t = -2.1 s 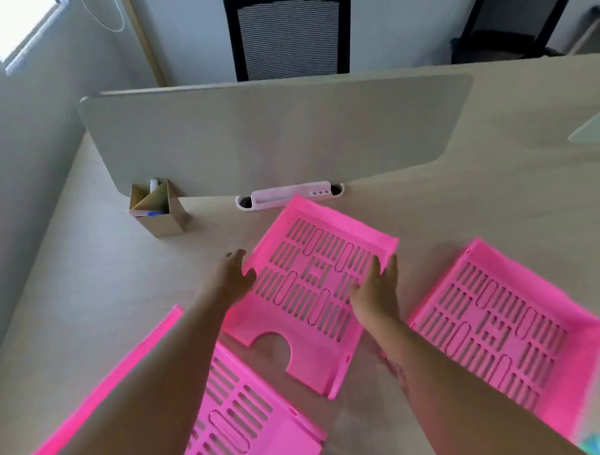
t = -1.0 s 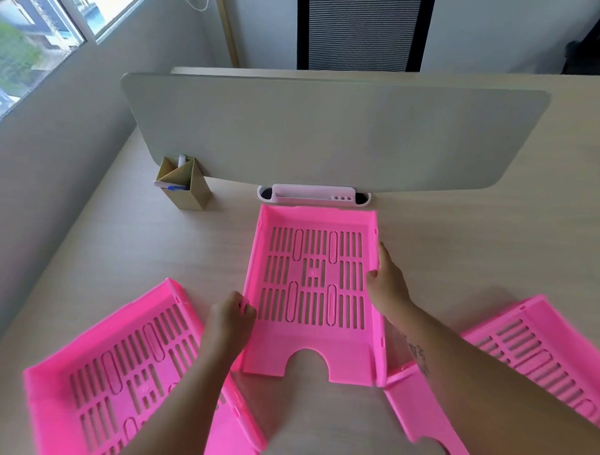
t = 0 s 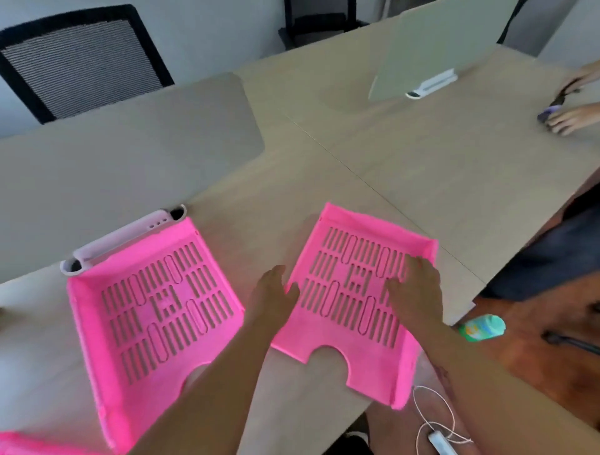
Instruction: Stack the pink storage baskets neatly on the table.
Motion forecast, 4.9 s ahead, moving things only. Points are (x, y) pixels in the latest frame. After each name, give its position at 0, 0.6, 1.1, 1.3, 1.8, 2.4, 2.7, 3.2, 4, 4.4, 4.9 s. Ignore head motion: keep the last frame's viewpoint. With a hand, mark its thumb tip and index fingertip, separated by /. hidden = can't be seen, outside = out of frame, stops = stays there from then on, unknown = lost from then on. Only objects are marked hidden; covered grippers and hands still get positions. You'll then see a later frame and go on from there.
pink plastic basket tray: (354, 291) (330, 255) (182, 291) (167, 293) (174, 295) (196, 351) stops
pink plastic basket tray: (28, 446) (28, 446) (28, 446) (28, 446) (28, 446) (28, 446) (28, 446) outside outside (56, 358) (124, 287)
left hand: (294, 283)/(284, 266) (274, 267)/(278, 279) (79, 358)/(91, 369) (57, 365)/(72, 377) (73, 358)/(81, 362) (14, 380)/(37, 393) outside outside outside outside (16, 341)/(42, 347)
right hand: (398, 282)/(401, 267) (405, 228)/(393, 206) (230, 240)/(216, 223) (205, 244)/(196, 223) (203, 245)/(199, 224) (156, 235)/(162, 208) (20, 352)/(10, 329) outside outside (148, 279)/(137, 278) (193, 235)/(178, 231)

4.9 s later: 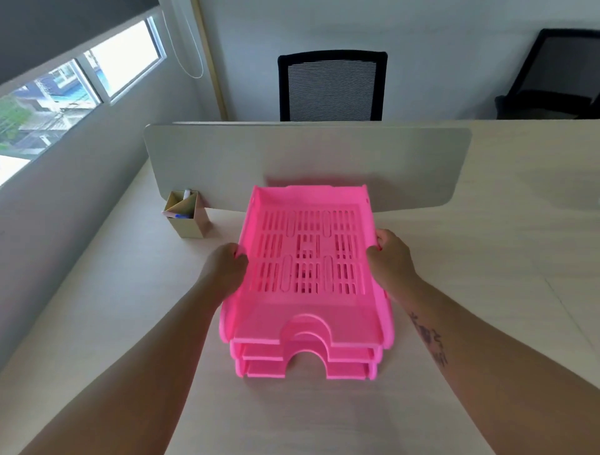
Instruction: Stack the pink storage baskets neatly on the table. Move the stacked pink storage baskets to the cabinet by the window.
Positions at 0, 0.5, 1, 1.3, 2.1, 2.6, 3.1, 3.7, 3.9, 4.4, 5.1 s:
pink plastic basket tray: (306, 355) (306, 355) (306, 355) (306, 355) (306, 355) (306, 355) (305, 330) (260, 350) (210, 372) outside hidden
pink plastic basket tray: (306, 336) (306, 336) (306, 336) (306, 336) (307, 331) (309, 328) (307, 304) (254, 324) (196, 346) outside hidden
pink plastic basket tray: (307, 258) (307, 254) (306, 251) (306, 252) (306, 253) (306, 255) (297, 230) (226, 250) (134, 278) hidden hidden
left hand: (237, 254)/(244, 266) (242, 249)/(246, 265) (243, 244)/(244, 262) (248, 245)/(249, 266) unknown
right hand: (375, 248)/(362, 238) (376, 243)/(363, 230) (366, 237)/(362, 229) (361, 247)/(360, 242) unknown

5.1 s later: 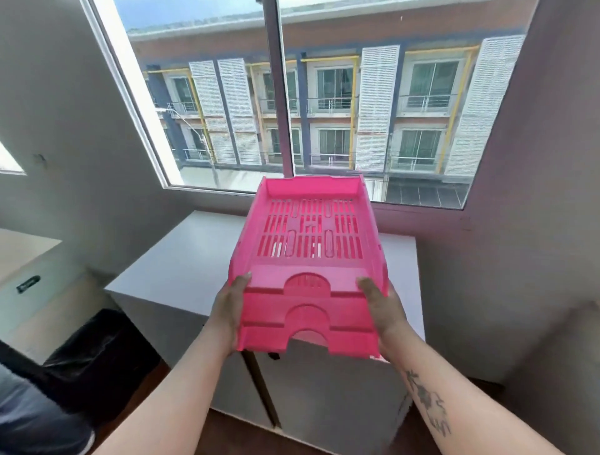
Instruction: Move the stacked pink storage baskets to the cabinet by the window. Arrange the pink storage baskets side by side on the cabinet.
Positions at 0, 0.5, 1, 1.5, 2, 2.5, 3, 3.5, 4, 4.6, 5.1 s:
pink plastic basket tray: (307, 328) (295, 311) (290, 316) stops
pink plastic basket tray: (307, 302) (292, 285) (288, 249) (288, 249) (288, 249) (288, 249) (288, 249) (284, 244) (270, 233) (364, 255) (384, 281)
pink plastic basket tray: (310, 233) (295, 227) (296, 226) (210, 216) (172, 237) (174, 243) stops
left hand: (254, 270)/(262, 275) (245, 251)/(249, 250) (233, 236)/(241, 227) (132, 235)/(142, 220) (101, 249)/(112, 238) (111, 244)/(108, 238) (221, 219)/(220, 212) (240, 230)/(233, 229) (230, 213)/(225, 214) (318, 228)/(314, 229) (334, 254)/(335, 250)
right hand: (355, 275)/(360, 264) (320, 249)/(330, 247) (342, 237)/(330, 225) (246, 221)/(248, 204) (191, 243)/(184, 234) (189, 239)/(205, 229) (279, 205)/(286, 203) (329, 245)/(336, 230) (311, 237)/(311, 225) (422, 262)/(426, 243) (444, 291)/(451, 268)

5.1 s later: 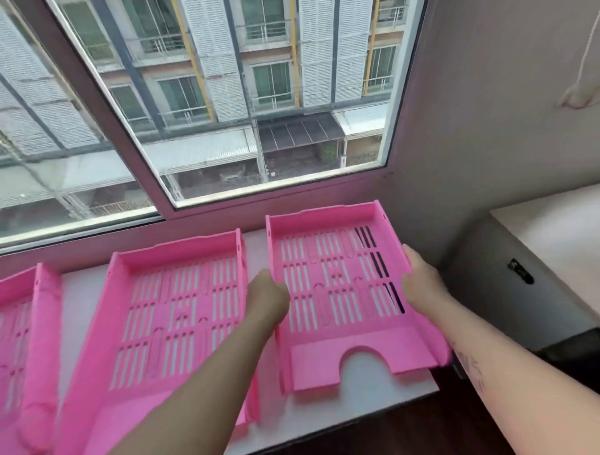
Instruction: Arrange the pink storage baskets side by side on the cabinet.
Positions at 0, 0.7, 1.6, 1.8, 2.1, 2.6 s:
pink plastic basket tray: (178, 324) (172, 325) (177, 306) stops
pink plastic basket tray: (341, 286) (317, 283) (313, 269) stops
pink plastic basket tray: (14, 361) (14, 361) (14, 361) (14, 361) outside (40, 343)
left hand: (274, 285)/(270, 273) (231, 312)/(223, 284) (149, 300)/(137, 278) (35, 335)/(19, 324) (31, 365)/(36, 344) (83, 347)/(92, 318)
right hand: (414, 279)/(406, 245) (292, 296)/(296, 266) (256, 267)/(262, 243) (195, 284)/(197, 257) (164, 323)/(174, 288) (163, 324)/(173, 291)

